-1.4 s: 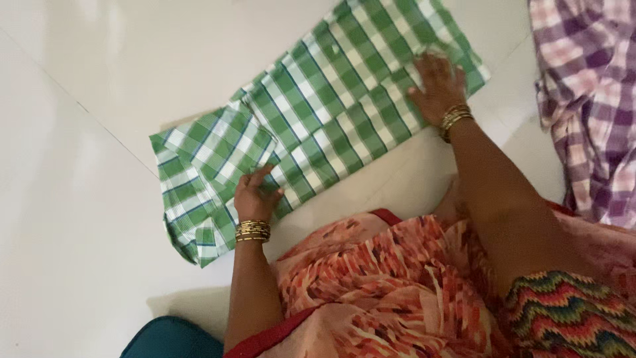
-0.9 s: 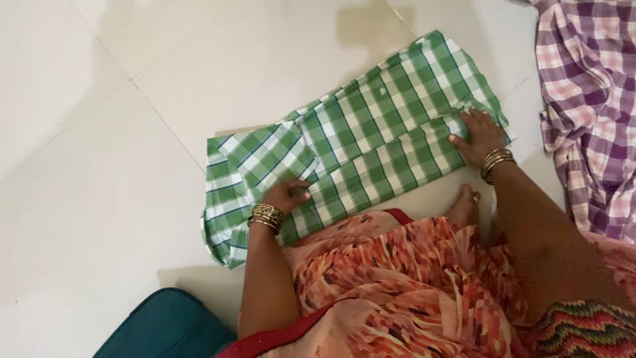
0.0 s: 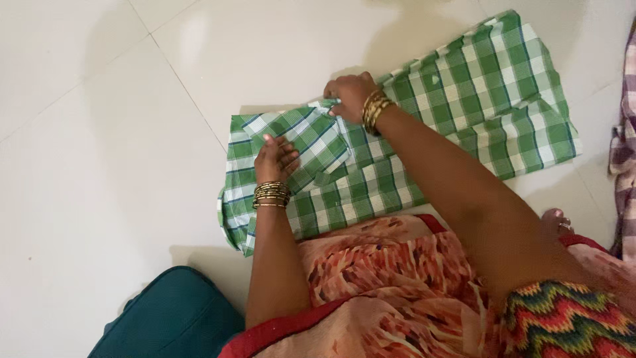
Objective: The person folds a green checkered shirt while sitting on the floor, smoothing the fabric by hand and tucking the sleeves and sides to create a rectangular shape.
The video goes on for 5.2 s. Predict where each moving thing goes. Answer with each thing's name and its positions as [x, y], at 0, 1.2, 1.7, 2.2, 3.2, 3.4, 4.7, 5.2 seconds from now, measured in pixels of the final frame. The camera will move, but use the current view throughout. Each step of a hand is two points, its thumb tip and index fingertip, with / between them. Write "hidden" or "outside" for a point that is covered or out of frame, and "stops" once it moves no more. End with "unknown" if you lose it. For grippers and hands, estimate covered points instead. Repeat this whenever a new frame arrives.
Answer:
green checkered shirt: [393, 144] [375, 151] [381, 140] [379, 152] [381, 151] [385, 148] [392, 147] [389, 139]
left hand: [266, 135]/[283, 139] [246, 136]/[229, 136] [238, 140]/[242, 148] [299, 153]/[290, 146] [347, 163]/[337, 138] [347, 162]/[336, 137] [352, 170]/[338, 139] [326, 164]/[315, 140]
right hand: [333, 112]/[331, 100] [488, 49]/[477, 28] [524, 49]/[515, 38] [505, 97]/[507, 74] [542, 85]/[551, 74] [523, 95]/[543, 80] [456, 111]/[463, 93] [344, 174]/[343, 133]

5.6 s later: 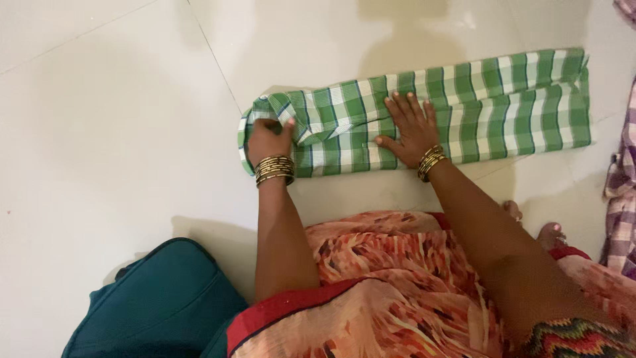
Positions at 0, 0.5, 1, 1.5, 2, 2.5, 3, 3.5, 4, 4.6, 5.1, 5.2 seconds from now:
green checkered shirt: [417, 116] [420, 129] [424, 129] [425, 128] [426, 128] [421, 126] [414, 133] [414, 133] [414, 133] [407, 135] [386, 145] [379, 143]
left hand: [292, 121]/[274, 126] [290, 116]/[277, 126] [303, 127]/[287, 125] [301, 140]/[289, 131] [305, 152]/[290, 145] [299, 158]/[289, 149] [289, 128]/[284, 125] [359, 135]/[348, 107] [361, 136]/[348, 109] [365, 137]/[352, 108] [354, 125]/[357, 127] [347, 123]/[362, 130]
right hand: [376, 140]/[388, 99] [377, 154]/[389, 115] [379, 153]/[391, 113] [380, 153]/[391, 113] [381, 152]/[394, 111] [395, 136]/[396, 118] [383, 140]/[385, 121] [406, 134]/[412, 103] [537, 91]/[559, 73] [579, 92]/[605, 88] [509, 97]/[551, 69] [473, 108]/[498, 79]

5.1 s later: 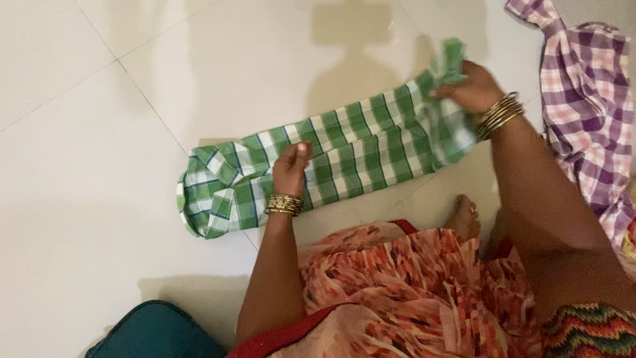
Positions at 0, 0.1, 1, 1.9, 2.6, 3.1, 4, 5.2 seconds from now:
green checkered shirt: [336, 157] [327, 157] [301, 165] [301, 167] [297, 167] [342, 153] [311, 160] [313, 159]
left hand: [303, 145]/[309, 146] [297, 144]/[314, 148] [300, 147]/[300, 153] [316, 163]/[306, 148] [298, 145]/[302, 141] [293, 146]/[288, 154] [317, 173]/[310, 145] [305, 159]/[298, 135]
right hand: [430, 95]/[460, 65] [401, 111]/[417, 81] [345, 162]/[345, 144] [331, 179]/[334, 165] [337, 162]/[340, 138] [492, 86]/[502, 72] [440, 113]/[438, 98] [435, 92]/[445, 71]

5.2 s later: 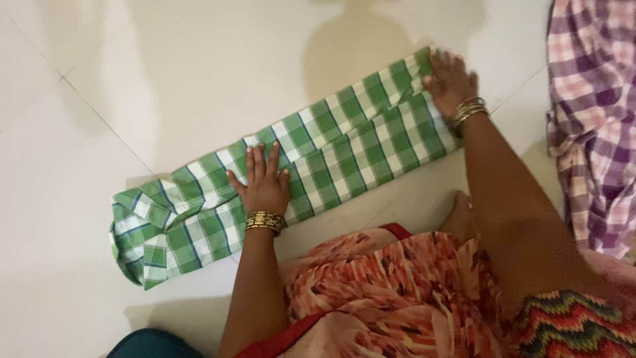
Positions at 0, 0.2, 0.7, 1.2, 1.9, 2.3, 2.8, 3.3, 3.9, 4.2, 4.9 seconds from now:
green checkered shirt: [295, 170] [292, 172] [292, 173] [258, 187] [260, 183] stops
left hand: [286, 171]/[276, 146] [286, 170]/[275, 145] [295, 160]/[308, 159] [276, 158]/[285, 162] [288, 152]/[302, 160] [299, 156]/[297, 168] [311, 168]/[284, 171] [315, 196]/[292, 165] [303, 166]/[285, 143] [314, 192]/[305, 144] [321, 195]/[290, 142]
right hand: [421, 82]/[431, 57] [440, 82]/[461, 68] [413, 101]/[437, 66] [342, 139]/[342, 110] [326, 175]/[322, 160] [322, 171]/[319, 167] [314, 165]/[311, 152] [316, 159]/[314, 146] [315, 158]/[315, 145] [313, 159]/[313, 143] [336, 174]/[344, 131]

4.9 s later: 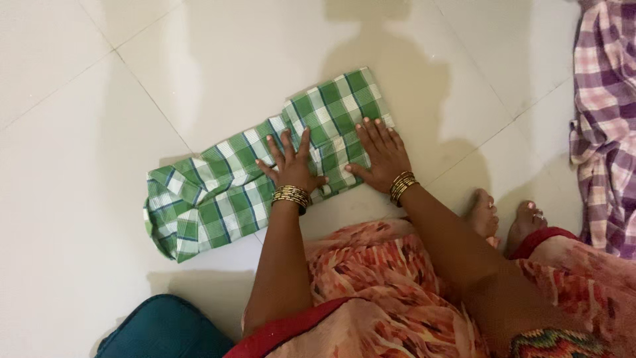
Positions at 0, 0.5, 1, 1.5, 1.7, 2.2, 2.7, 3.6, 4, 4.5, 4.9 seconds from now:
green checkered shirt: [273, 169] [273, 169] [273, 169] [294, 159] [297, 154] [365, 79] [374, 79] [364, 124] [362, 150] [358, 131] [354, 119]
left hand: [330, 185]/[306, 129] [328, 189]/[312, 129] [328, 193]/[312, 129] [303, 166]/[265, 132] [288, 157]/[242, 130] [282, 142]/[272, 130] [309, 159]/[318, 131] [319, 187]/[320, 169] [307, 162]/[308, 155] [321, 158]/[310, 134] [318, 144]/[299, 129]
right hand: [348, 167]/[360, 125] [323, 178]/[340, 135] [357, 156]/[376, 113] [340, 142]/[357, 102] [313, 177]/[322, 137] [388, 80]/[406, 40] [409, 129]/[399, 124] [394, 197]/[379, 182] [407, 182]/[399, 181] [400, 141]/[400, 128] [384, 128]/[392, 121]

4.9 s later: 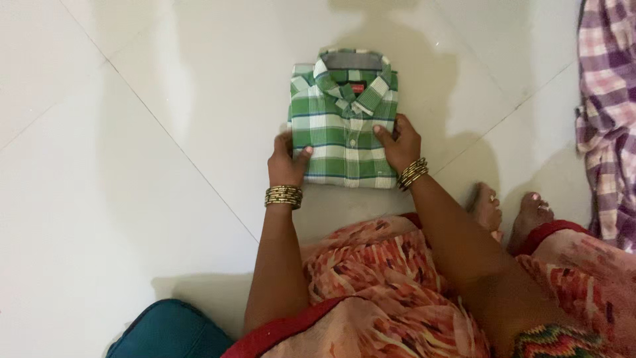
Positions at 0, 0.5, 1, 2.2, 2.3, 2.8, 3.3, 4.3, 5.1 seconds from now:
green checkered shirt: [345, 122] [348, 151] [345, 149] [349, 157] [349, 156] [347, 156] [353, 157] [354, 149] [345, 144]
left hand: [311, 150]/[290, 135] [322, 183]/[303, 179] [322, 183]/[302, 175] [316, 151]/[301, 141] [316, 148]/[303, 136] [311, 148]/[299, 133] [313, 148]/[301, 134] [319, 141]/[303, 125] [378, 221]/[373, 186]
right hand: [376, 129]/[383, 122] [379, 157]/[384, 140] [353, 143]/[355, 114] [333, 183]/[340, 147] [334, 183]/[340, 147] [333, 182]/[340, 146] [397, 120]/[399, 104] [396, 110]/[400, 101] [370, 175]/[371, 151]

